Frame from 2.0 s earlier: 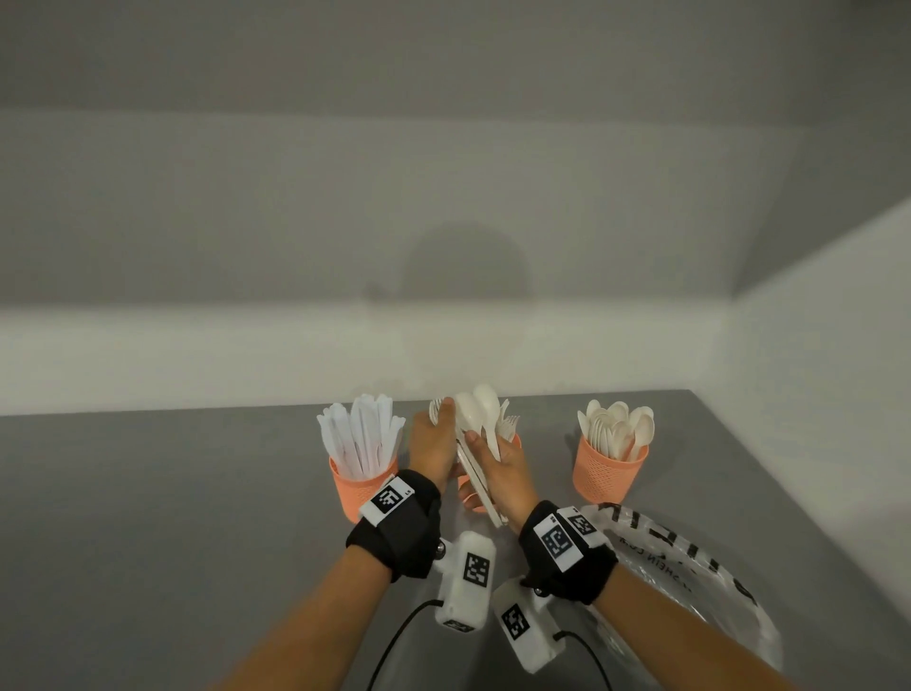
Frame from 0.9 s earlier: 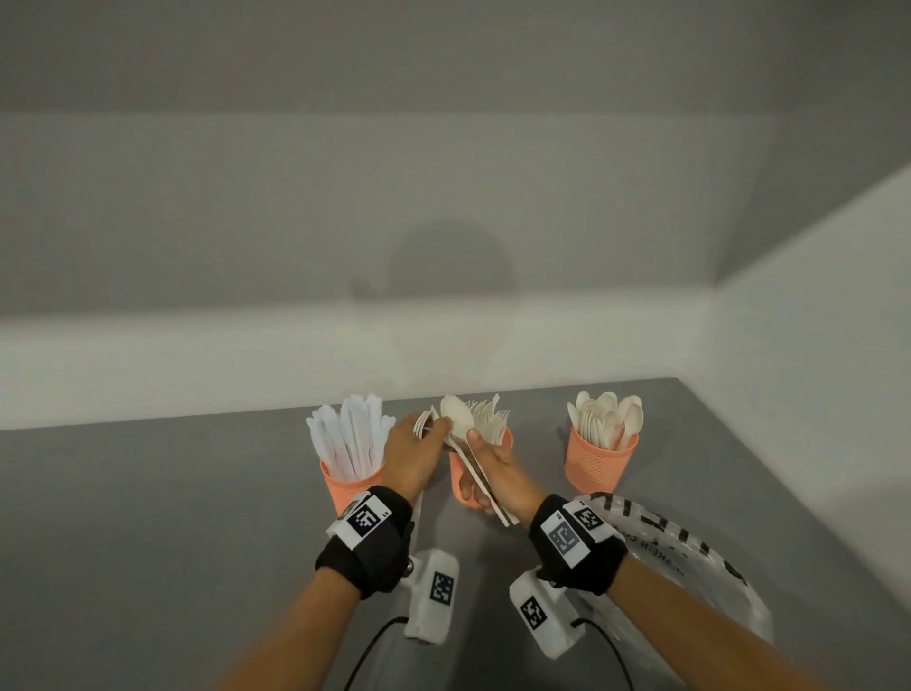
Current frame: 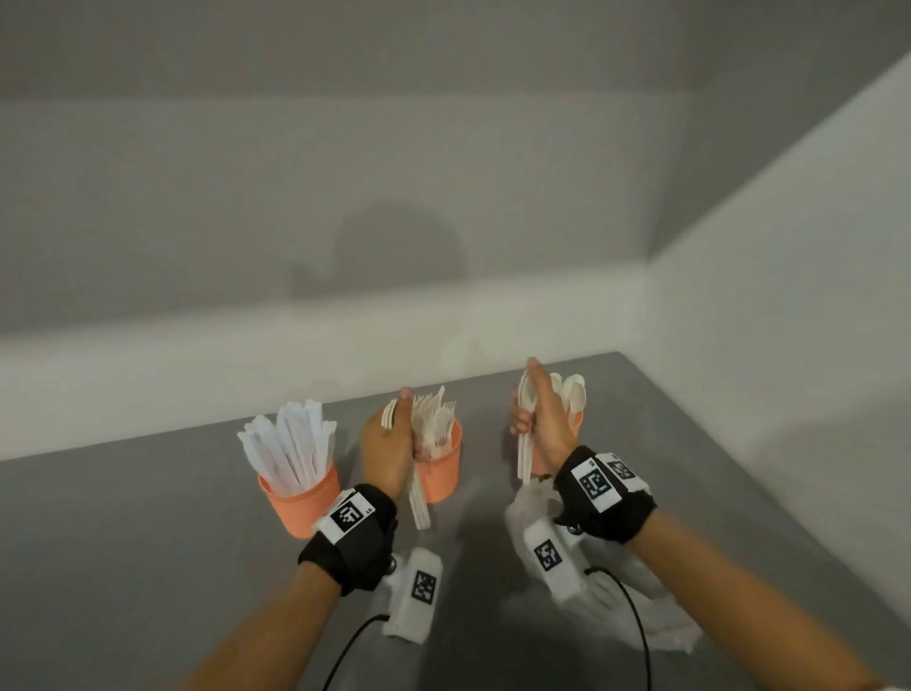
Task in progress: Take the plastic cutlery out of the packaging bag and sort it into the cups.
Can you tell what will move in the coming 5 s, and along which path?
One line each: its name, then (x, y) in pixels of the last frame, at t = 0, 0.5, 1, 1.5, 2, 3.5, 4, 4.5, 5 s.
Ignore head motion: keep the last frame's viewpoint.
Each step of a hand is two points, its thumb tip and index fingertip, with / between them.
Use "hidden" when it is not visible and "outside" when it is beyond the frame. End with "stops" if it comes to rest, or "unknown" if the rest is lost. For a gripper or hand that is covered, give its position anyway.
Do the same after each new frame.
clear plastic bag with black lettering: (605, 577) (605, 577) (605, 577) (605, 577) (605, 577) (608, 553) (593, 544) (576, 552) (611, 559)
small bunch of white plastic spoons: (525, 423) (582, 379) (563, 394) hidden hidden hidden hidden hidden hidden
small bunch of white plastic forks: (407, 464) (417, 407) (444, 419) hidden hidden hidden hidden hidden hidden
bundle of white plastic cutlery with spoons: hidden (589, 574) (589, 574) (589, 574) (589, 574) (568, 559) (579, 527) (597, 448) (477, 422)
left hand: (404, 389)/(418, 429) (414, 356)/(418, 393) (454, 402)/(449, 399) (450, 419)/(440, 407) (474, 432)/(439, 383) (541, 556)/(539, 509) (523, 516)/(529, 494) (536, 506)/(529, 487) (428, 458)/(466, 459)
right hand: (527, 357)/(524, 396) (609, 331)/(590, 355) (580, 369)/(567, 372) (554, 386)/(552, 370) (527, 392)/(541, 372) (570, 573)/(571, 535) (573, 549)/(562, 511) (567, 415)/(554, 418) (446, 389)/(452, 402)

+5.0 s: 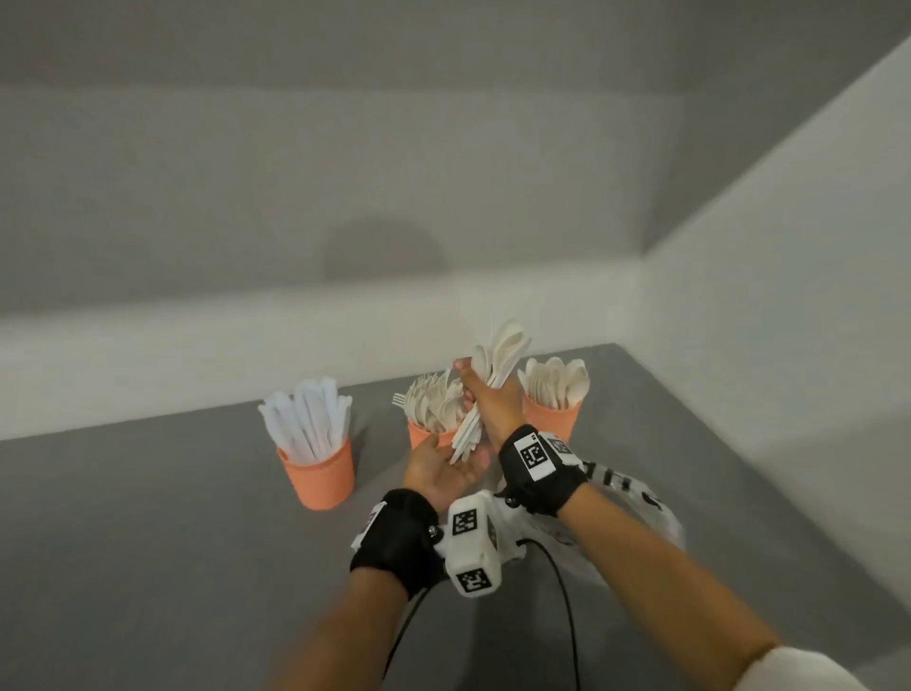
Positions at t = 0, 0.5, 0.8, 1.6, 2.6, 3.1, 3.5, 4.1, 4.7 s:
bundle of white plastic cutlery with spoons: (487, 390) (420, 396) (400, 441) (419, 403) (414, 446) (424, 427) (426, 429) (433, 436) (432, 432)
few white plastic knives: hidden hidden hidden hidden hidden (363, 448) (368, 439) (355, 406) (366, 406)
left hand: (438, 431)/(473, 431) (432, 397)/(430, 399) (413, 411)/(410, 421) (402, 368)/(390, 364) (418, 389)/(415, 401) (347, 393)/(368, 386) (380, 369)/(382, 377) (327, 372)/(340, 382) (389, 373)/(386, 379)
right hand: (456, 364)/(461, 376) (405, 413)/(401, 412) (377, 458)/(387, 465) (396, 426)/(405, 434) (383, 457)/(388, 471) (407, 408)/(390, 425) (408, 410)/(376, 425) (417, 417)/(405, 438) (408, 416)/(402, 433)

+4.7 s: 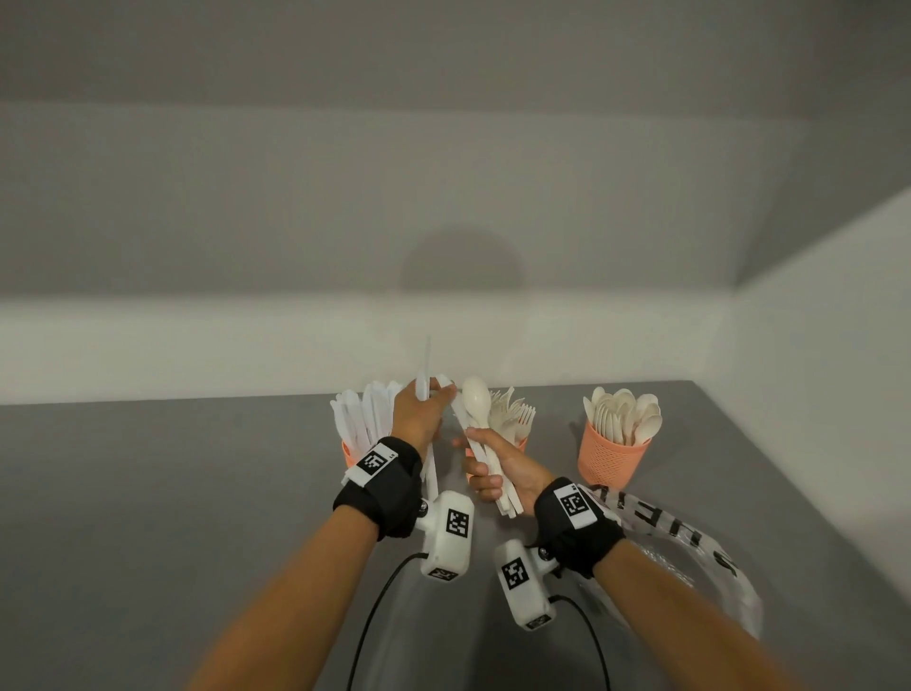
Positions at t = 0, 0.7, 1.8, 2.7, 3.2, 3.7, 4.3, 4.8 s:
bundle of white plastic cutlery with spoons: (487, 447) (479, 448) (480, 430) (491, 430) (510, 441) (512, 446) (504, 421) (543, 399)
few white plastic knives: (426, 413) (362, 405) (374, 408) hidden hidden hidden hidden hidden
small bunch of white plastic forks: hidden hidden hidden (461, 399) (474, 413) (467, 431) (473, 405) (515, 386)
left hand: (451, 384)/(447, 390) (356, 359)/(371, 389) (391, 421)/(391, 412) (471, 392)/(469, 403) (439, 369)/(438, 372) (498, 392)/(496, 406) (486, 393)/(496, 402) (538, 351)/(530, 367)
right hand: (464, 428)/(457, 444) (453, 431)/(458, 448) (463, 406)/(459, 430) (474, 420)/(470, 423) (503, 415)/(486, 436) (508, 409)/(485, 442) (504, 419)/(496, 386) (533, 387)/(533, 360)

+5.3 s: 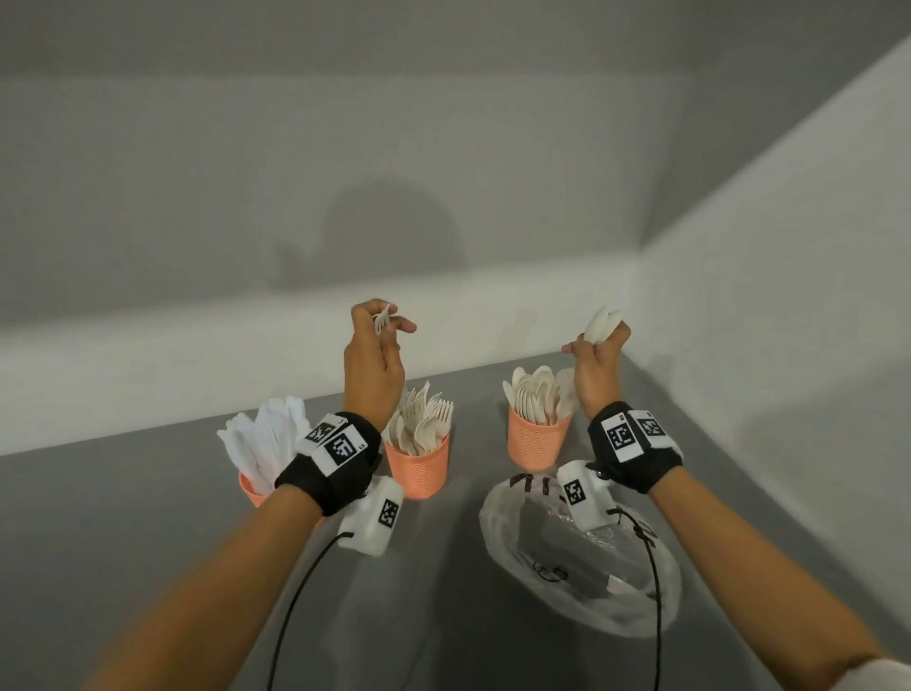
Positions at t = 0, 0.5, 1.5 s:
bundle of white plastic cutlery with spoons: (596, 336) (585, 367) (543, 387)
small bunch of white plastic forks: (384, 336) (390, 367) (424, 407)
left hand: (387, 321)/(391, 311) (377, 342)/(382, 332) (414, 409)/(421, 394)
right hand: (585, 341)/(598, 322) (572, 371)/(590, 350) (548, 381)/(545, 354)

